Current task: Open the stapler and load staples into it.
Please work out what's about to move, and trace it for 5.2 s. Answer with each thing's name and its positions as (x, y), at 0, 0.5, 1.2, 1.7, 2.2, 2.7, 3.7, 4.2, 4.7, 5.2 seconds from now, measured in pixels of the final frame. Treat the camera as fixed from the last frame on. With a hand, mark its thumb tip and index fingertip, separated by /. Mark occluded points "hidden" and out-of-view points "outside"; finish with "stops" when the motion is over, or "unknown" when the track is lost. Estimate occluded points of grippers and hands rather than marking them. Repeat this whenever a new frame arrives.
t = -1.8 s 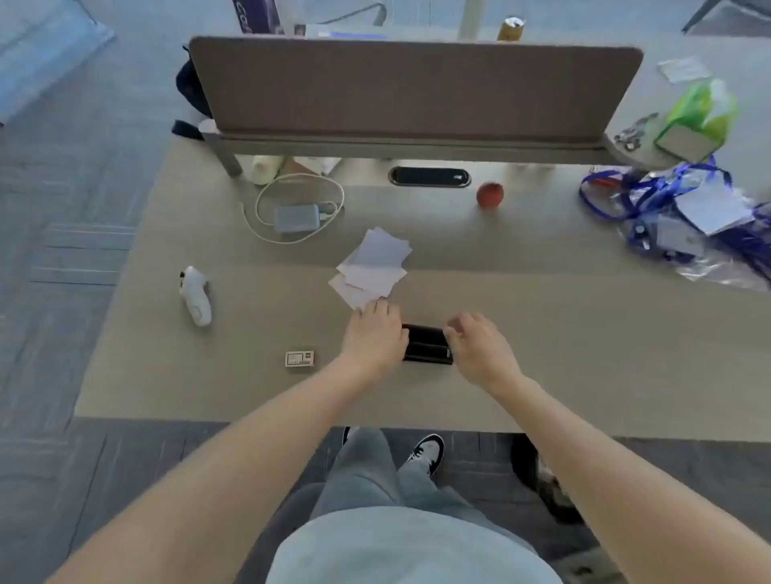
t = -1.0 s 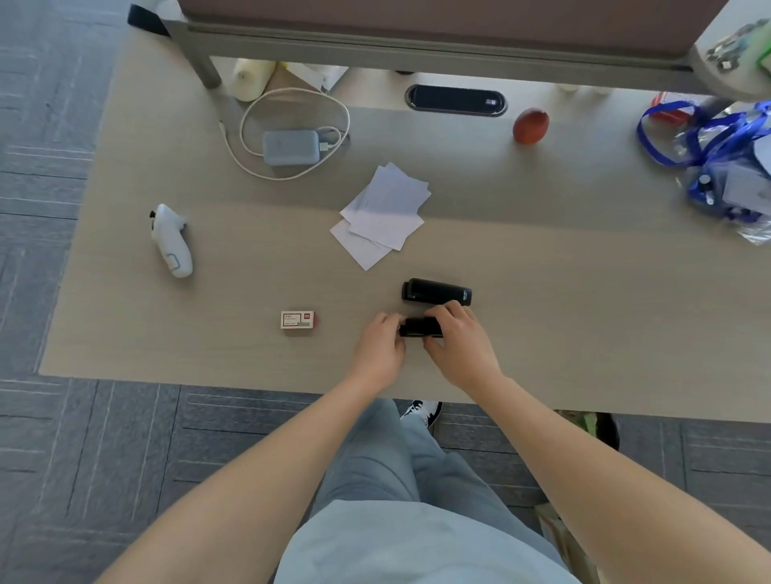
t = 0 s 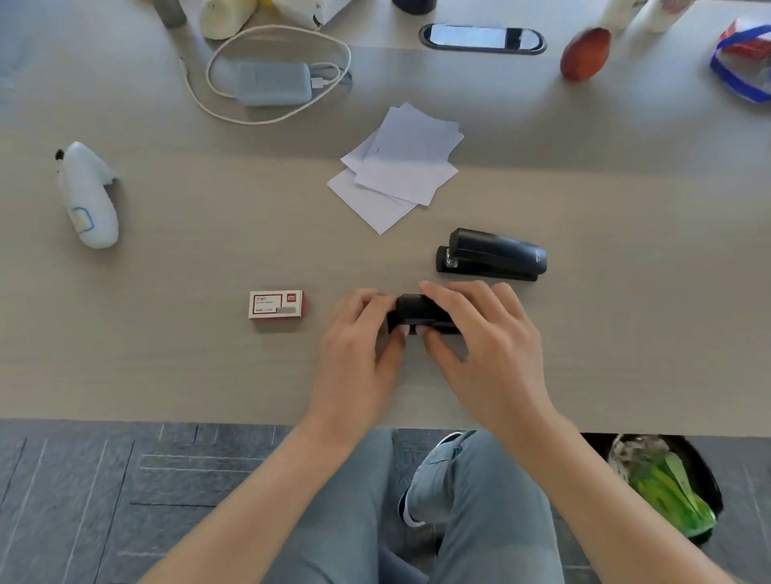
black stapler: (434, 314) (434, 323) (475, 316) (492, 310) (492, 310) (492, 310) (492, 310) (492, 310) (492, 310) (450, 311)
red and white staple box: (276, 303) (276, 303) (276, 303) (287, 308) (303, 294) (301, 306) (305, 310) (309, 312) (314, 319) (287, 325)
small strip of staples: hidden hidden hidden hidden hidden hidden (308, 319) (304, 306) (358, 309) (478, 310)
left hand: (397, 328)/(402, 305) (399, 328)/(409, 303) (401, 331)/(392, 298) (261, 349)/(265, 350) (258, 308)/(253, 286) (248, 310)/(259, 301) (292, 332)/(298, 302) (292, 333)/(295, 302) (305, 345)/(298, 303) (400, 334)/(406, 300)
right hand: (432, 322)/(431, 284) (445, 316)/(460, 282) (538, 317)/(518, 341) (348, 341)/(350, 329) (298, 327)/(296, 302) (313, 335)/(307, 310) (301, 317)/(323, 319) (306, 307)/(318, 317) (358, 316)/(364, 312) (482, 320)/(475, 306)

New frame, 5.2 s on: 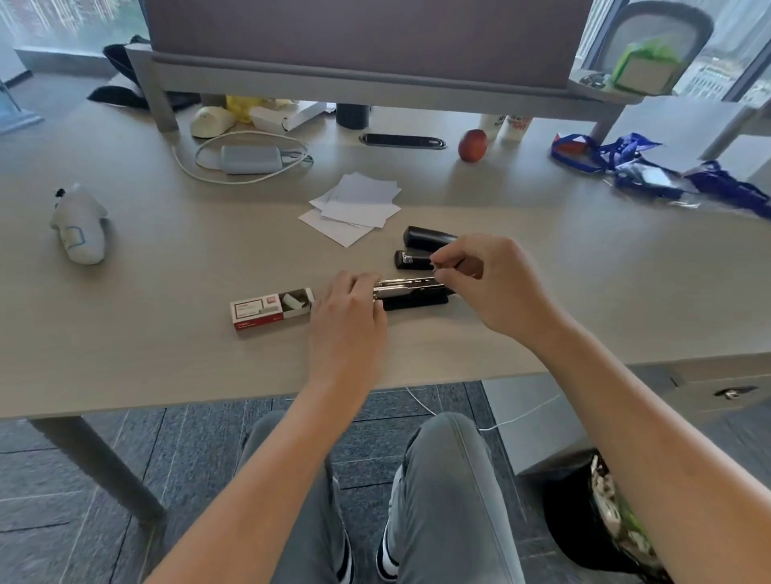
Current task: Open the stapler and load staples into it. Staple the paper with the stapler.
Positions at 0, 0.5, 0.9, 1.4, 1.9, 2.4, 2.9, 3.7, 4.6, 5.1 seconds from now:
black stapler: (413, 291) (414, 291) (414, 291) (409, 291) (410, 291) (396, 293) (400, 293) (427, 284) (416, 265) (417, 258)
small strip of staples: (435, 266) (441, 277) (438, 281) (425, 281) (430, 285) (390, 281) (395, 280) hidden hidden hidden
left hand: (374, 301)/(375, 274) (365, 301)/(378, 267) (369, 301)/(377, 266) (378, 299)/(369, 260) (377, 299)/(366, 269) (360, 306)/(366, 273) (366, 304)/(365, 263) (390, 308)/(366, 239) (373, 242)/(376, 208) (379, 223)/(367, 201)
right hand: (439, 275)/(431, 262) (447, 281)/(439, 274) (441, 286)/(434, 282) (447, 284)/(431, 288) (455, 292)/(437, 281) (415, 286)/(394, 279) (415, 293)/(398, 274) (454, 265)/(458, 239) (428, 268)/(423, 241) (435, 259)/(431, 232)

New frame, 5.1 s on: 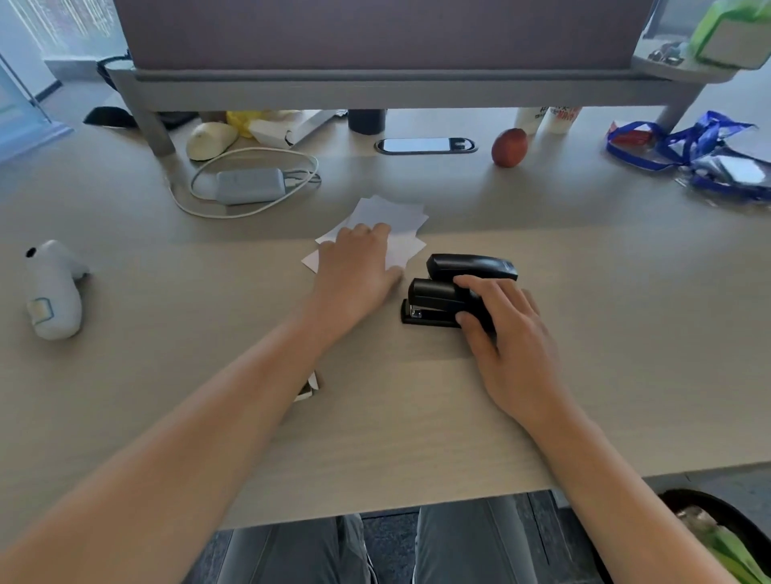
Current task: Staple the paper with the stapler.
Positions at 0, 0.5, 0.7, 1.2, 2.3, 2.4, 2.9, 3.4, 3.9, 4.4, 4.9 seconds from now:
black stapler: (443, 303) (442, 299) (441, 297) (448, 302) (501, 319) (501, 322) (503, 331) (505, 347) (503, 339) (501, 344) (492, 348)
white paper sheet: (385, 231) (383, 232) (380, 233) (394, 232) (382, 293) (384, 296) (389, 310) (415, 323) (434, 301) (451, 306) (437, 305)
left hand: (397, 264)/(382, 235) (388, 263)/(388, 258) (374, 269)/(386, 270) (348, 242)/(352, 221) (336, 281)/(341, 257) (339, 283)/(348, 254) (354, 289)/(373, 256) (380, 287)/(405, 239) (391, 256)/(378, 241) (440, 338)/(450, 336) (429, 341)/(438, 338)
right hand: (466, 316)/(461, 281) (467, 318)/(464, 281) (466, 318)/(464, 282) (461, 336)/(469, 306) (521, 320)/(489, 337) (517, 325)/(490, 341) (526, 336)/(499, 344) (506, 340)/(486, 370) (519, 319)/(492, 359) (509, 326)/(498, 365) (491, 327)/(489, 367)

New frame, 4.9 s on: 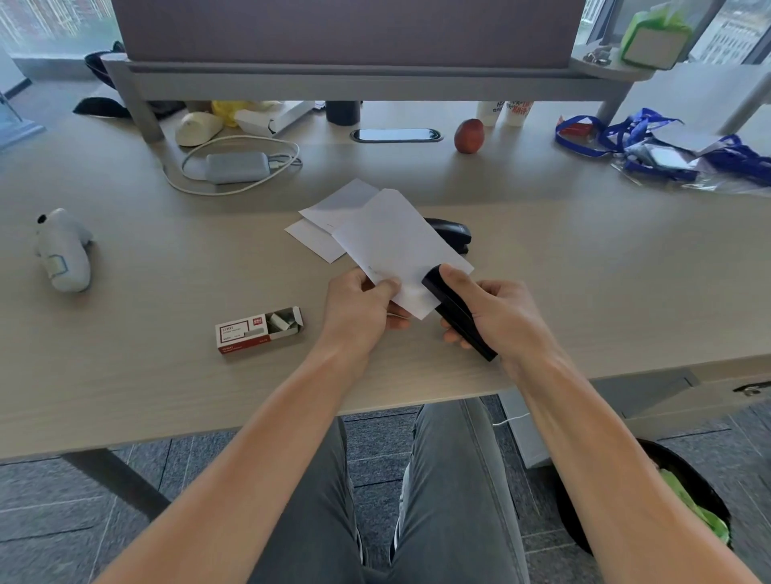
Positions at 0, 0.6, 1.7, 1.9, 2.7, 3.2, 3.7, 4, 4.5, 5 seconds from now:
black stapler: (459, 313) (472, 310) (412, 265) stops
white paper sheet: (400, 252) (392, 247) (535, 291) (581, 329) (763, 433) outside outside (713, 514) (669, 491) (669, 491)
left hand: (394, 282)/(402, 280) (386, 276)/(395, 269) (481, 257)/(508, 273) (563, 306)/(566, 317) (713, 438)/(719, 403) outside (697, 561)/(667, 520) (679, 543)/(639, 516) (675, 538)/(631, 507) (705, 507)/(663, 453)
right hand: (441, 263)/(445, 304) (455, 261)/(452, 311) (600, 284)/(596, 292) (647, 301)/(644, 307) outside outside outside (729, 557)/(737, 556) (733, 531)/(718, 528) (761, 460)/(744, 464)

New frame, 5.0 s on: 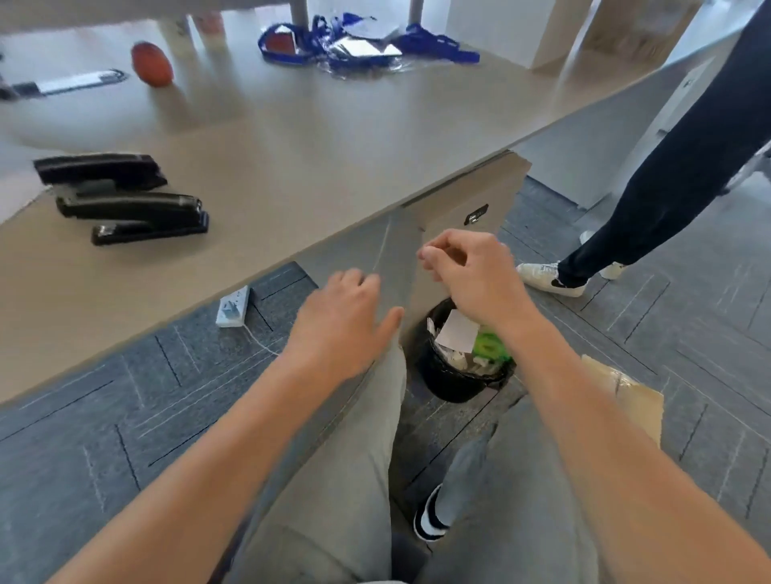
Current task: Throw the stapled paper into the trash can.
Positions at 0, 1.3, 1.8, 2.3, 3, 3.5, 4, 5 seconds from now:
black stapler: (135, 218) (93, 221) (81, 204) (107, 177) stops
black stapler: (101, 173) (87, 176) (188, 179) (160, 204) (79, 243) (38, 268) (49, 269) (30, 276)
left hand: (402, 304)/(379, 282) (33, 237)/(44, 193) (26, 210)/(38, 176) (60, 208)/(52, 168) (43, 284)/(31, 276) outside/(6, 306) outside outside
right hand: (424, 249)/(422, 260) (100, 165)/(53, 136) (205, 179)/(169, 155) (179, 205)/(137, 176) (78, 252)/(43, 211) (33, 275)/(2, 238) (35, 233)/(34, 202) (47, 257)/(54, 289)

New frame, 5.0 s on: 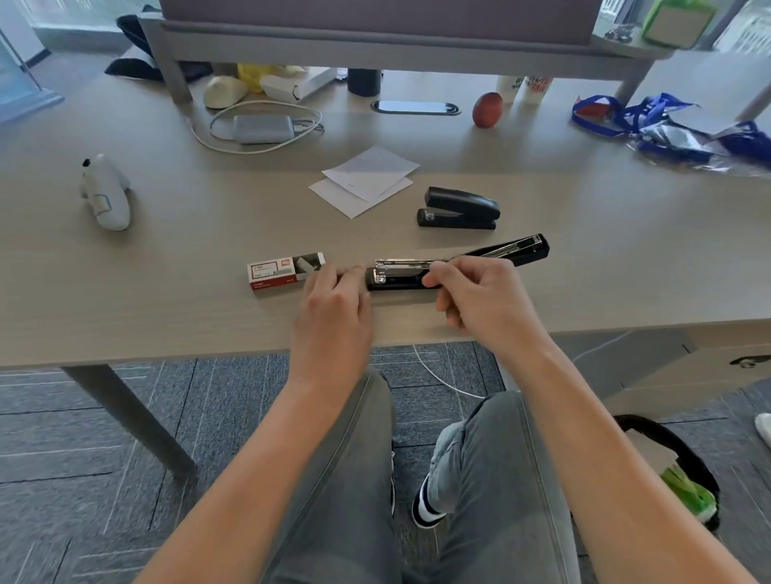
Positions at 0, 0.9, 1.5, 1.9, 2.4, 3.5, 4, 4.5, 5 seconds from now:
black stapler: (424, 272) (443, 262) (443, 262) (411, 270) (427, 267) (427, 268) (416, 268) (415, 269) (402, 269)
red and white staple box: (284, 270) (297, 265) (303, 267) (283, 271) stops
small strip of staples: hidden (301, 261) (313, 233) (400, 236) (455, 245) (446, 259) (419, 259) (421, 261) (387, 258)
left hand: (360, 291)/(359, 267) (300, 291)/(277, 256) (297, 293)/(269, 248) (385, 301)/(364, 252) (417, 301)/(387, 247) (418, 304)/(380, 245) (420, 299)/(375, 241) (403, 307)/(364, 267) (402, 306)/(362, 270)
right hand: (437, 263)/(427, 285) (298, 257)/(307, 258) (316, 236)/(326, 241) (395, 244)/(400, 232) (460, 253)/(450, 239) (454, 255)/(440, 247) (436, 262)/(422, 253) (442, 271)/(430, 261) (421, 268)/(397, 257)

